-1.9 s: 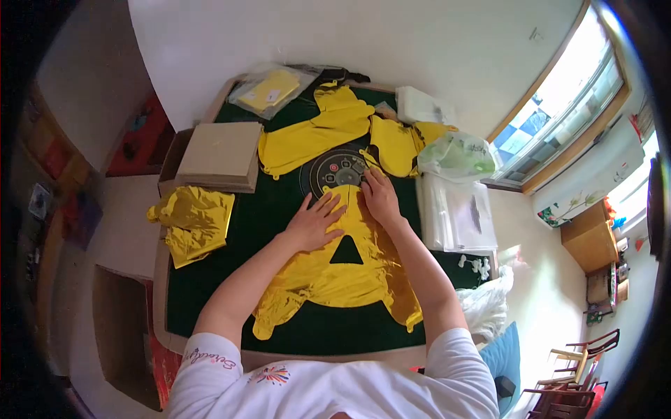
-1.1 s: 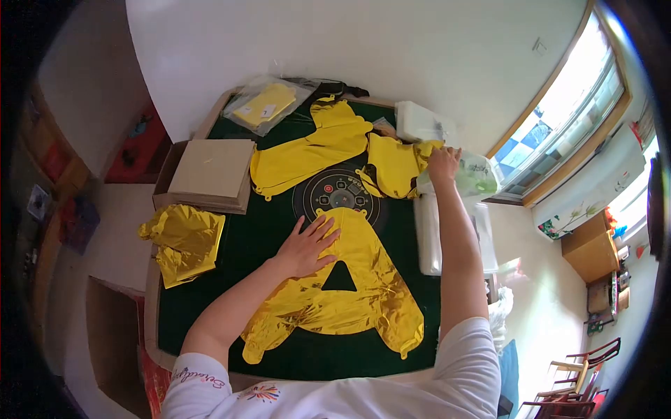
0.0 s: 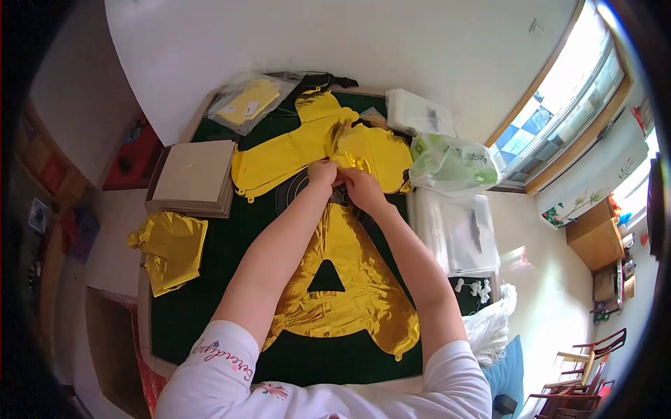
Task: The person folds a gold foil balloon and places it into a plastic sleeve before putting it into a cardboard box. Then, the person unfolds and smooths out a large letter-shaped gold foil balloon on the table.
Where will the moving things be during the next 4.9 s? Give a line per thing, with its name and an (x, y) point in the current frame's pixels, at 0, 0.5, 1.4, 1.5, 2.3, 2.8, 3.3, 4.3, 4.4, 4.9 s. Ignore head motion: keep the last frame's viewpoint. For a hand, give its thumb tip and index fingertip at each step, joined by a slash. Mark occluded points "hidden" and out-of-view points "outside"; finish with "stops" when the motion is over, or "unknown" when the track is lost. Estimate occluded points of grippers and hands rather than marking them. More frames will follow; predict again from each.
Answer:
gold foil letter P balloon: (369, 155) (365, 147) (307, 80) (283, 59) (186, 281) (294, 277) (288, 295) (302, 291) (304, 289) (301, 279)
left hand: (340, 158)/(337, 163) (344, 149)/(344, 151) (262, 50)/(274, 46) (213, 25)/(238, 17) (128, 282)/(157, 255) outside/(294, 406) (254, 356)/(249, 334) (297, 303)/(295, 271) (297, 297)/(292, 266) unknown
right hand: (344, 184)/(339, 175) (385, 142)/(384, 138) (367, 171)/(373, 152) (367, 168)/(374, 149) (313, 316)/(279, 313) (354, 230)/(344, 206) (355, 301)/(354, 280) (364, 285)/(357, 262) (345, 279)/(339, 255) (318, 259)/(318, 235)

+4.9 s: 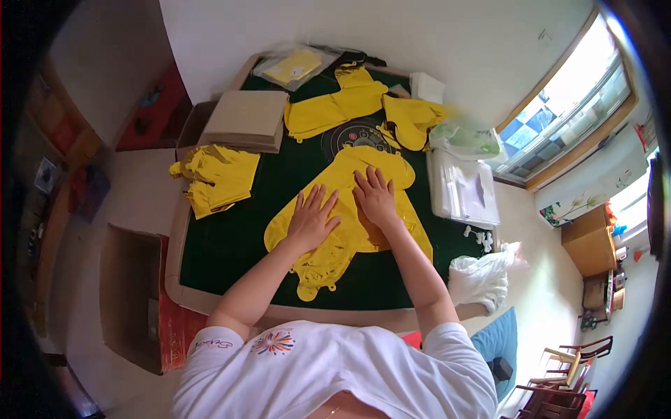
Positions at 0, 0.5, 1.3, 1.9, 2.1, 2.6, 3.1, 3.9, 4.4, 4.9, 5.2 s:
gold foil letter P balloon: (344, 204) (349, 203) (344, 206) (345, 207) (345, 207) (346, 207) (361, 203) (345, 217) (327, 177) (362, 206) (356, 215)
right hand: (357, 191)/(359, 172) (372, 184)/(373, 167) (371, 183)/(370, 167) (380, 181)/(379, 163) (392, 198)/(390, 179) (404, 205)/(404, 191) (418, 204)/(419, 191) (396, 191)/(404, 149) (367, 215)/(363, 197) (397, 182)/(375, 170) (407, 193)/(388, 182)

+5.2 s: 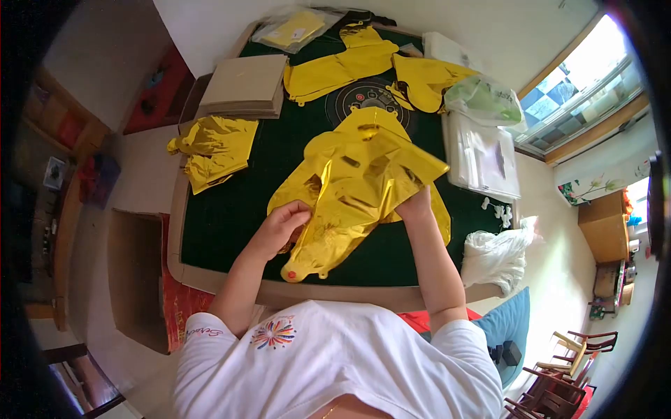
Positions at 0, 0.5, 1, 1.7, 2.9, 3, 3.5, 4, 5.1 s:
gold foil letter A balloon: (297, 189) (297, 189) (358, 186) (350, 184) (351, 187) (346, 188) (357, 173) (357, 177) (312, 153)
gold foil letter P balloon: (362, 183) (379, 187) (465, 212) (445, 200) (475, 211) (474, 216) (482, 214) (483, 218) (369, 186)
left hand: (305, 215)/(313, 212) (330, 239)/(331, 223) (291, 200)/(278, 187) (278, 190)/(271, 174) (359, 212)/(357, 177) (334, 213)/(326, 177) (334, 185)/(336, 161) (299, 205)/(285, 193) (299, 190)/(292, 168)
right hand: (419, 158)/(397, 146) (447, 159)/(420, 151) (493, 191)/(499, 184) (485, 179)/(478, 170) (509, 198)/(504, 183) (505, 199)/(511, 186) (491, 196)/(501, 183) (511, 199)/(513, 182) (402, 152)/(403, 144)

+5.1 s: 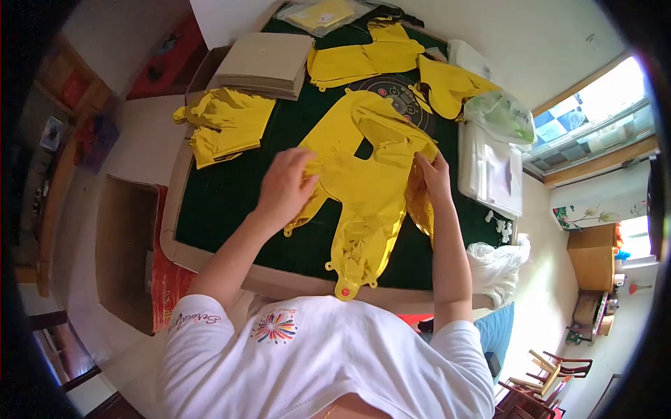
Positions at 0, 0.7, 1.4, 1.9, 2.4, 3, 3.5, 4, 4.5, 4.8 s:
gold foil letter A balloon: (333, 141) (323, 161) stops
gold foil letter P balloon: (380, 183) (389, 181) (395, 185) (363, 129) (391, 76) (370, 206) (447, 128) (375, 130) (399, 156) (414, 185)
left hand: (314, 178)/(309, 154) (365, 248)/(369, 224) (418, 139)/(401, 97) (353, 60)/(358, 57) (373, 23)/(384, 13) (375, 279)/(387, 283) (409, 124)/(412, 125) (345, 74)/(349, 79) (418, 141)/(414, 122) (386, 177)/(388, 146)
right hand: (419, 154)/(421, 146) (424, 157)/(431, 146) (420, 125)/(423, 98) (474, 118)/(473, 102) (446, 129)/(445, 111) (407, 167)/(387, 165) (412, 170)/(407, 146) (433, 163)/(397, 157) (397, 173)/(421, 135) (438, 178)/(445, 156)

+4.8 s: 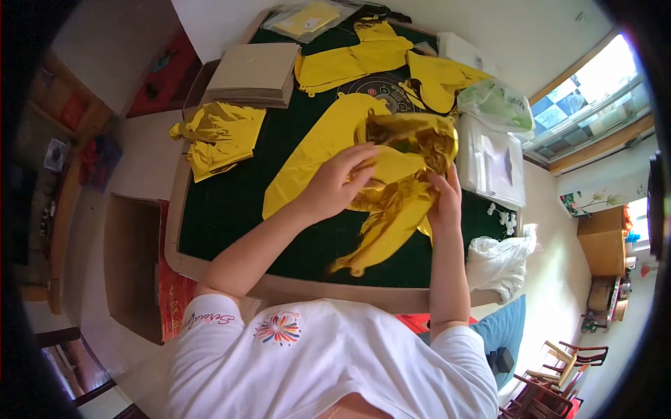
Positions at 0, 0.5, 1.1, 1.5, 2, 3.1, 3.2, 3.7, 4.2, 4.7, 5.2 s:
gold foil letter A balloon: (325, 152) (356, 180) (352, 178) (353, 177) (351, 114) (365, 174) (368, 171) (381, 182) stops
gold foil letter P balloon: (407, 183) (473, 199) (490, 216) (498, 226) (507, 226) (438, 181) (434, 179) (430, 172) (345, 171) (344, 164) (355, 161)
left hand: (374, 177)/(376, 146) (320, 190)/(318, 162) (273, 201)/(260, 191) (272, 180)/(260, 168) (474, 160)/(475, 136) (345, 196)/(356, 170) (338, 193)/(350, 172) (397, 223)/(398, 188) (335, 213)/(338, 193) (326, 205)/(327, 185) (322, 191)/(319, 164)
right hand: (430, 174)/(437, 151) (496, 187)/(488, 179) (525, 196)/(518, 183) (532, 200)/(529, 199) (536, 205)/(534, 192) (453, 180)/(451, 174) (453, 181)/(451, 177) (464, 164)/(454, 151) (388, 149)/(394, 126) (398, 178)/(404, 156) (394, 145)/(397, 126)

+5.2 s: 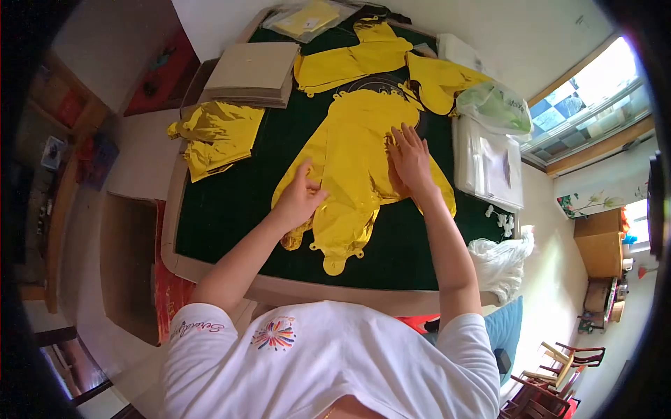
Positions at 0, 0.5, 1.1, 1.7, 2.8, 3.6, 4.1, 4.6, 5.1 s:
gold foil letter P balloon: (354, 162) (346, 162) (350, 161) (354, 164) hidden (351, 137) stops
long gold foil letter balloon: (353, 61) (353, 61) (353, 61) (353, 61) (353, 61) (345, 39) outside (308, 143) (326, 76)
left hand: (321, 192)/(317, 165) (307, 189)/(308, 169) (311, 184)/(312, 160) (302, 188)/(308, 164) unknown
right hand: (393, 146)/(396, 128) (392, 147)/(395, 131) (366, 143)/(369, 122) (417, 185)/(421, 163) unknown

